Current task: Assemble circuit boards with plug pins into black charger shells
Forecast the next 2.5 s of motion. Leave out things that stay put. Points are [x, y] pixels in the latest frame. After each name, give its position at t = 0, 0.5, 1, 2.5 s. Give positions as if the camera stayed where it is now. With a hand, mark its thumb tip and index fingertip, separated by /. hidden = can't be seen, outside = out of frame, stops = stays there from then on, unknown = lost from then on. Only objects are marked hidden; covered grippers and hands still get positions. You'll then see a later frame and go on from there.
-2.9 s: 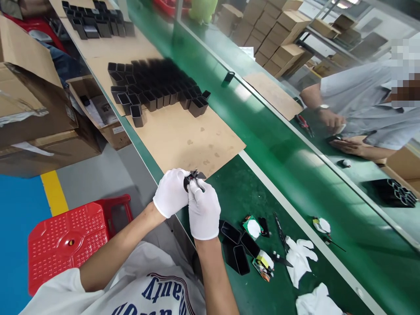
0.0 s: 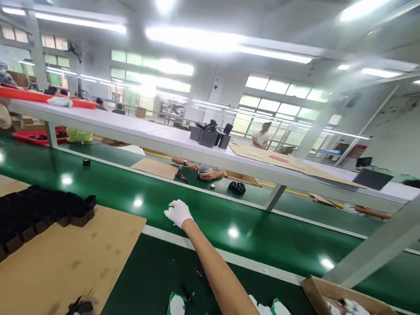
right hand: [161, 209]/[164, 205] [174, 312]/[174, 294] outside outside

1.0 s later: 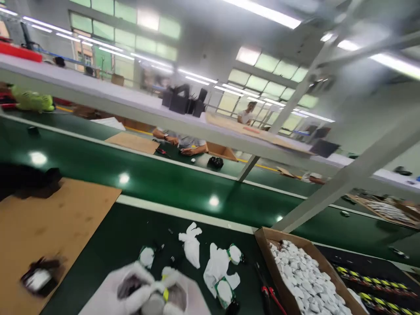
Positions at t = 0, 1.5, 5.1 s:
black charger shell: [130, 287] [95, 300] hidden
green circuit board with plug cap: [157, 300] [168, 283] [106, 300]
left hand: [155, 273]/[152, 283] [107, 313]/[105, 275] unknown
right hand: [161, 295]/[160, 291] [163, 292]/[171, 267] outside/[109, 281]

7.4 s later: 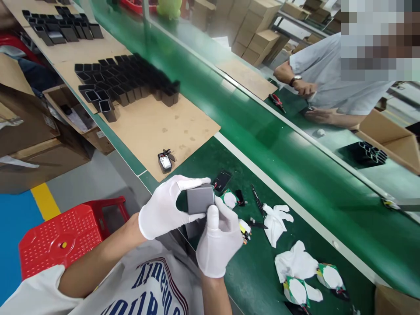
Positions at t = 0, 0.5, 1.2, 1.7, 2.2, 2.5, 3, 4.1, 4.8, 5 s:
black charger shell: [200, 199] [193, 207] [186, 193] [191, 213] [193, 197] [188, 189] [177, 163] [180, 142] [190, 126] [183, 145]
green circuit board with plug cap: hidden [194, 205] [195, 192] [193, 212] [202, 196] [196, 184] hidden hidden hidden hidden
left hand: [203, 210]/[209, 183] [194, 233]/[203, 198] [200, 202]/[192, 191] [192, 253]/[208, 211] [202, 209]/[202, 187] [191, 191]/[190, 175] [180, 164]/[179, 159] [181, 145]/[180, 146] [164, 143]/[164, 140] [149, 136]/[155, 135]
right hand: [208, 206]/[210, 192] [202, 202]/[202, 177] [191, 197]/[195, 184] [210, 200]/[209, 176] [205, 197]/[208, 189] [195, 187]/[195, 182] [181, 164]/[177, 157] [180, 148]/[178, 142] [190, 131]/[192, 122] [180, 145]/[184, 143]

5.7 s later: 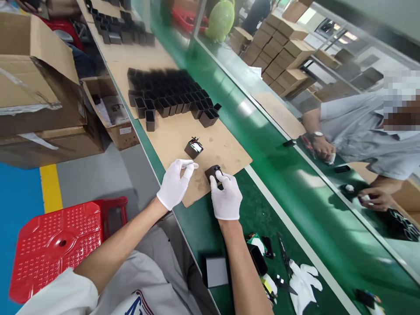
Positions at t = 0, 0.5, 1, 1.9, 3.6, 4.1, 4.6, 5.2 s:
black charger shell: [213, 175] [273, 212] [284, 234] [348, 244] [304, 215] stops
black charger shell: [215, 271] [215, 271] [215, 271] [215, 271] [215, 271] [216, 277] [245, 310] outside
green circuit board with plug cap: [369, 302] [369, 302] [369, 302] hidden [392, 313] outside outside outside
left hand: [190, 163]/[193, 164] [192, 166]/[193, 167] [237, 223]/[247, 197] [317, 247]/[323, 233] unknown
right hand: [214, 172]/[216, 172] [268, 211]/[255, 197] [280, 234]/[270, 231] [336, 228]/[339, 240] [383, 284]/[362, 271] outside outside outside

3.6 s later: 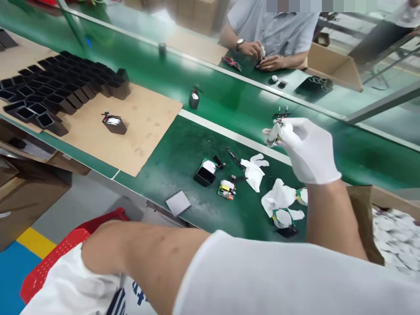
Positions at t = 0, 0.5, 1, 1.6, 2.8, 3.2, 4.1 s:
black charger shell: [178, 203] [177, 201] [198, 204] [201, 223] [202, 213] [204, 221] [202, 220]
green circuit board with plug cap: [276, 133] [246, 218] [235, 227] [237, 239] hidden hidden [215, 225]
right hand: [277, 121]/[275, 125] [245, 222]/[256, 208] [224, 242]/[237, 207] [235, 259]/[231, 214] unknown

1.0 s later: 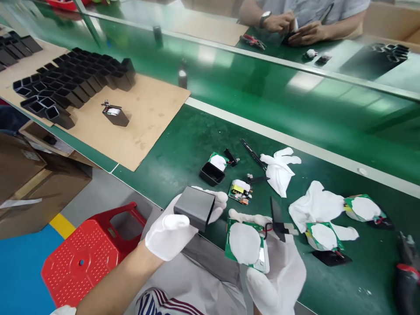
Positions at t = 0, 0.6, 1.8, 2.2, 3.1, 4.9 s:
black charger shell: [195, 208] [201, 233] [202, 220] [202, 231] [200, 229] [200, 226]
green circuit board with plug cap: [246, 244] [245, 266] hidden hidden [212, 240] [213, 239]
left hand: [191, 216]/[209, 194] [206, 251]/[212, 210] [192, 186]/[211, 200] [196, 193]/[215, 208] stops
right hand: [231, 261]/[251, 216] [241, 299]/[240, 225] unknown

